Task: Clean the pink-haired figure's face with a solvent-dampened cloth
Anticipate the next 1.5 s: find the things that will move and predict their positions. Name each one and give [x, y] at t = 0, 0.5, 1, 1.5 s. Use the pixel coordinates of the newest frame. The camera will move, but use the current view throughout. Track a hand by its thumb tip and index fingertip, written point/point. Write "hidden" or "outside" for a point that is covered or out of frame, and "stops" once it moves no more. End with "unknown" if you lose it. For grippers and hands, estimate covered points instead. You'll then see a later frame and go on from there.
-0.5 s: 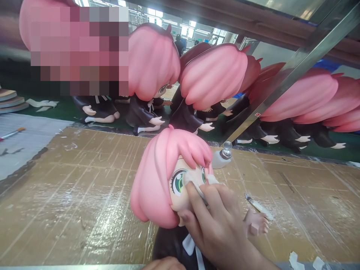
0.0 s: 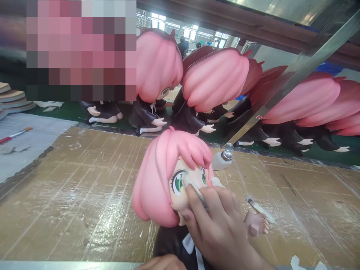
paint-stained white cloth: [195, 188] [271, 251] [228, 234] hidden
right hand: [186, 208]/[186, 187] [318, 225]/[287, 215] [250, 181]/[229, 194] [250, 205]/[208, 212]

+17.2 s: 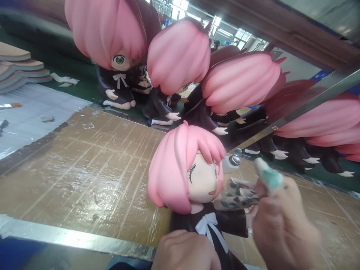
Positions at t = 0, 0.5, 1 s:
paint-stained white cloth: [250, 189] [259, 234] [295, 252]
pink-haired figure in black dress: [194, 201] [204, 218] [204, 218]
left hand: outside [239, 194]/[239, 200] [261, 176]/[251, 186]
right hand: [259, 200]/[243, 185] [286, 201]/[251, 206] [319, 197]/[274, 183]

